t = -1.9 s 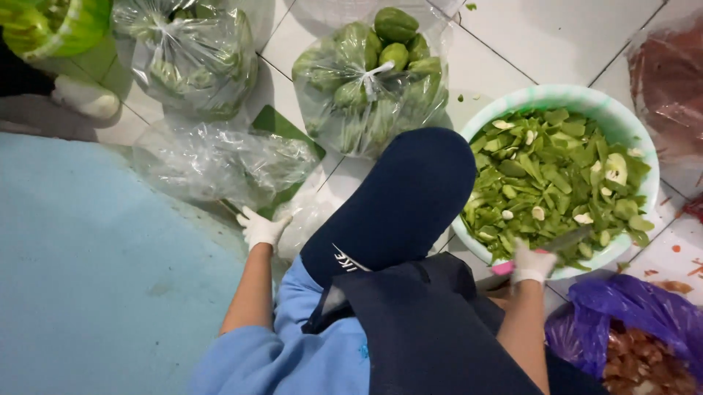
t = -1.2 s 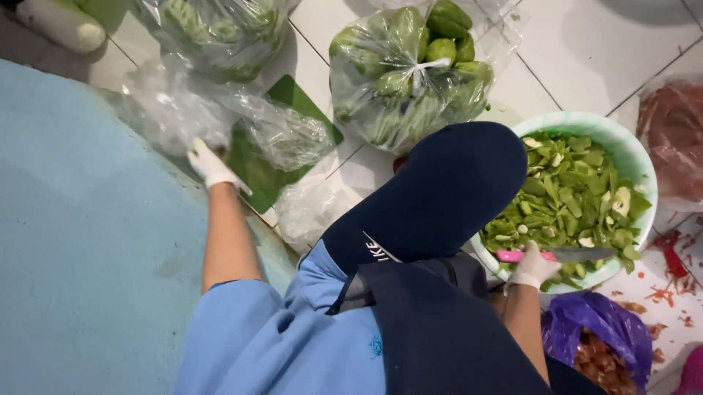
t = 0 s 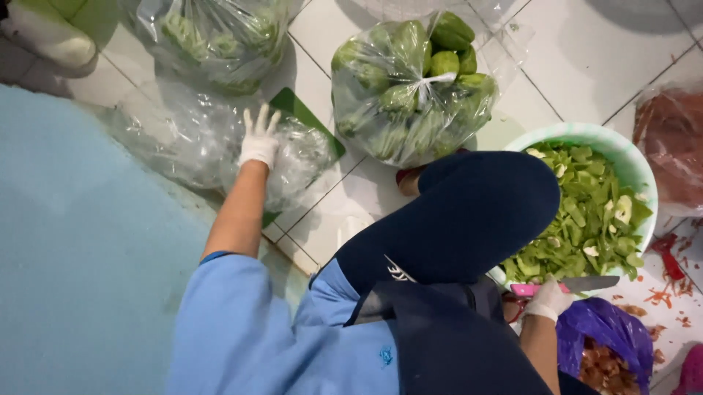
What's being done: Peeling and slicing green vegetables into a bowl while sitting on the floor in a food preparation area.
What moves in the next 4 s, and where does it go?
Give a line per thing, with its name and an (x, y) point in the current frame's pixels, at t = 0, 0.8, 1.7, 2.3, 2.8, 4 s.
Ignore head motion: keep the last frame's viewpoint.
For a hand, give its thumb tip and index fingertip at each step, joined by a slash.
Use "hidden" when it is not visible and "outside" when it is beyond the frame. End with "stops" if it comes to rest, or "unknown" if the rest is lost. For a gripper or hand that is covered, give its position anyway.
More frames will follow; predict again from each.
pink-handled knife: (562, 286) (564, 258) stops
bunch of empty clear plastic bags: (225, 148) (159, 140) (357, 99) (397, 99) (345, 190) (341, 137)
small dark-handled knife: (267, 192) (267, 192) hidden hidden hidden (276, 98)
left hand: (271, 144)/(275, 138) (228, 146)/(219, 127) (298, 125)/(292, 110) (272, 163)/(238, 129) (322, 101)/(330, 78) (266, 121)/(254, 52)
right hand: (554, 276)/(570, 283) (666, 198)/(698, 182) (366, 127)/(388, 79) (450, 107)/(467, 92) (398, 132)/(407, 113) (363, 153)/(377, 135)

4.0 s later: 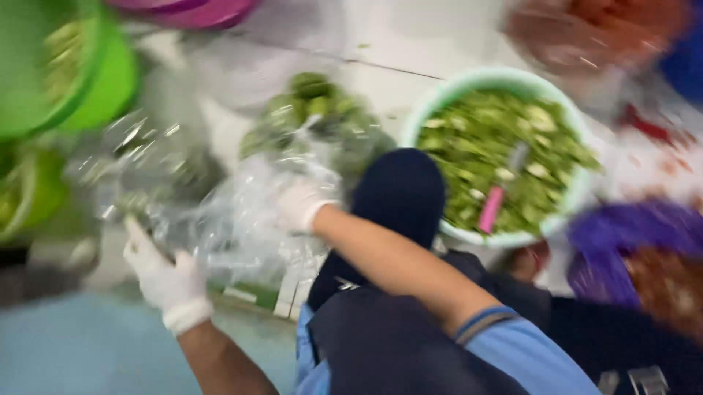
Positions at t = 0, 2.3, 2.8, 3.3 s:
bunch of empty clear plastic bags: (255, 219) (203, 302) stops
small dark-handled knife: (154, 239) (48, 213) outside outside
left hand: (175, 255)/(126, 223) (41, 194)/(20, 198) outside (242, 75)/(194, 38)

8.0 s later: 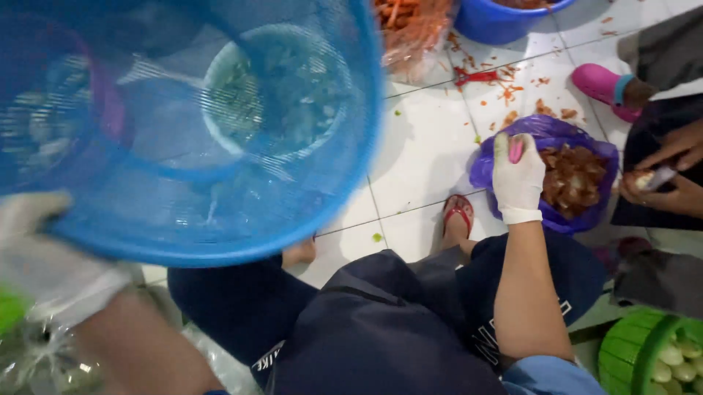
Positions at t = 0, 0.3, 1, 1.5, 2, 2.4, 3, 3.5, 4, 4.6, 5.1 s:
pink-handled knife: (516, 148) (523, 142) (484, 151) (478, 164) (455, 179) (458, 164) (437, 159) (375, 118) (378, 123) (358, 156) (349, 142)
blue plastic colander: hidden (385, 175) (404, 168) (404, 200) (388, 181) (379, 166) (366, 165) stops
mint basin of green peels: (277, 93) (277, 93) (258, 82) (219, 134) (232, 91) (240, 77) stops
green chayote: hidden hidden hidden (176, 248) (176, 248) (199, 194) (198, 186) (253, 152) (364, 147) (357, 149) (358, 161)
right hand: (499, 135)/(508, 142) (509, 130)/(516, 140) (470, 141)/(483, 151) (476, 173)/(492, 183) (461, 205)/(470, 195) (460, 195)/(471, 187) (429, 188)/(443, 183) (371, 160)/(378, 137) (397, 155)/(396, 130) (382, 177)/(381, 145) (373, 169)/(377, 137)

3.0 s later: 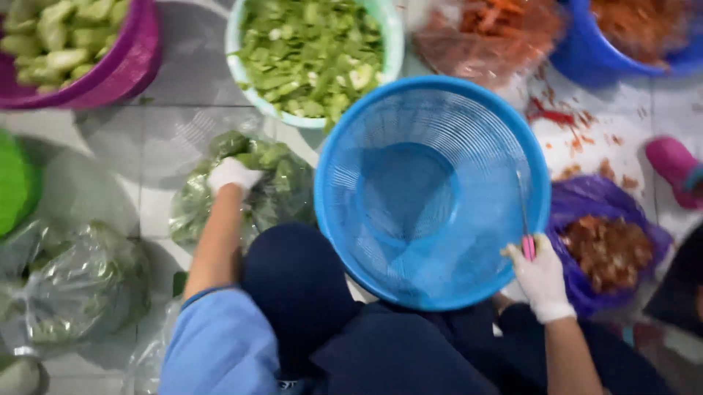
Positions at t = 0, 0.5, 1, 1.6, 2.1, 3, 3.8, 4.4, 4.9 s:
pink-handled knife: (525, 219) (497, 180) (494, 182) (454, 207) (444, 184) (442, 182) (510, 175) (433, 221) (424, 200)
green chayote: (246, 165) (344, 178) (454, 190) (445, 190) (439, 201) (428, 204) (455, 203) (419, 201) (425, 206)
left hand: (261, 175)/(234, 170) (385, 232)/(372, 174) (480, 232)/(468, 181) (468, 213)/(459, 182) (461, 229)/(448, 200) (440, 235)/(439, 188) (454, 221)/(454, 179) (419, 164)/(421, 184) (433, 179)/(432, 186)
right hand: (507, 249)/(522, 246) (478, 227)/(490, 199) (508, 227)/(509, 194) (475, 239)/(481, 201) (462, 222)/(474, 186) (463, 224)/(468, 198) (467, 218)/(482, 196) (457, 246)/(474, 202) (444, 232)/(454, 211)

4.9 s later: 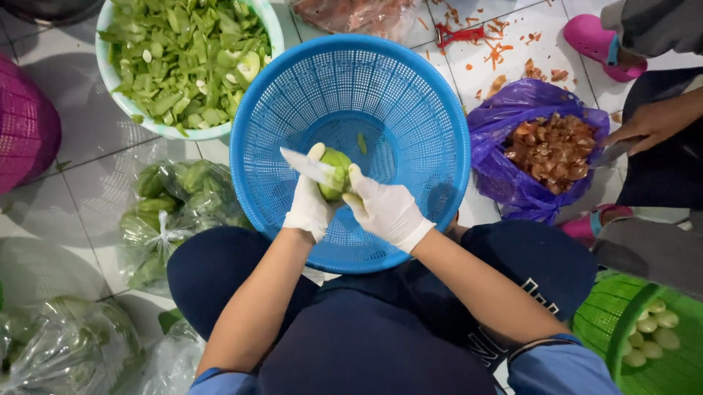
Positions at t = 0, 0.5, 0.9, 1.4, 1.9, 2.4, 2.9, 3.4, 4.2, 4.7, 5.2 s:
pink-handled knife: (319, 171) (367, 161) (326, 186) (340, 177) (330, 178) (329, 181) (332, 163) (342, 152) (346, 166) (342, 175) (335, 167)
green chayote: (333, 174) (327, 169) (330, 171) (331, 170) (339, 181) (337, 182) (344, 190) (346, 191) (340, 179) stops
left hand: (317, 148)/(328, 153) (307, 146)/(320, 145) (312, 161)/(320, 147) (320, 150)/(326, 145) (325, 149)/(330, 151) (329, 147)/(338, 151) (329, 164)/(341, 164) (344, 172)/(343, 156) (356, 212)/(344, 164) (348, 216)/(348, 168) (345, 215)/(346, 168)
right hand: (350, 195)/(351, 172) (378, 168)/(365, 144) (357, 203)/(354, 162) (364, 198)/(359, 158) (362, 200)/(356, 161) (365, 202)/(352, 167) (361, 192)/(357, 158) (363, 181)/(366, 158) (371, 182)/(373, 171) (361, 196)/(360, 158) (363, 187)/(360, 163)

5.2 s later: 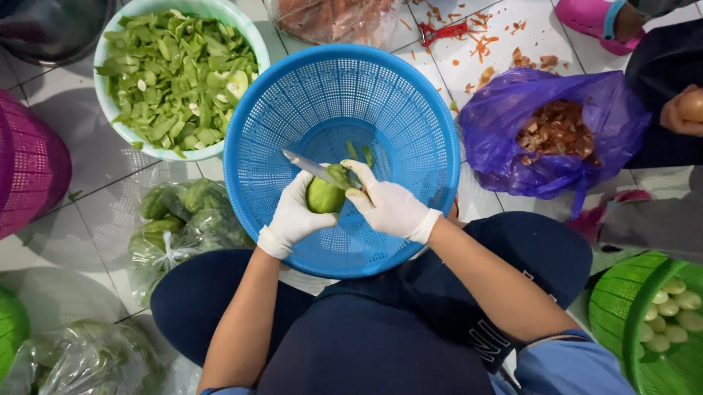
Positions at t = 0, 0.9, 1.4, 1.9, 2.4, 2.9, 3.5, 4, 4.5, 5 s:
pink-handled knife: (323, 173) (313, 193) (310, 187) (312, 185) (319, 174) (328, 154) (325, 174) (306, 193) (310, 184) (312, 177)
green chayote: (326, 190) (314, 169) (320, 174) (323, 172) (330, 180) (338, 190) (318, 181) stops
left hand: (337, 220)/(333, 174) (297, 165)/(310, 156) (288, 160)/(316, 163) (293, 154)/(322, 156) (312, 156)/(331, 167) (326, 169)/(334, 160) (289, 168)/(310, 162) (285, 160)/(312, 164) (298, 160)/(318, 161) (300, 158)/(314, 156)
right hand: (352, 191)/(348, 167) (345, 206)/(339, 166) (342, 207)/(334, 170) (345, 201)/(331, 170) (349, 196)/(348, 164) (351, 180)/(348, 144) (348, 193)/(355, 165) (338, 209)/(324, 173) (343, 205)/(337, 170) (344, 200)/(337, 167)

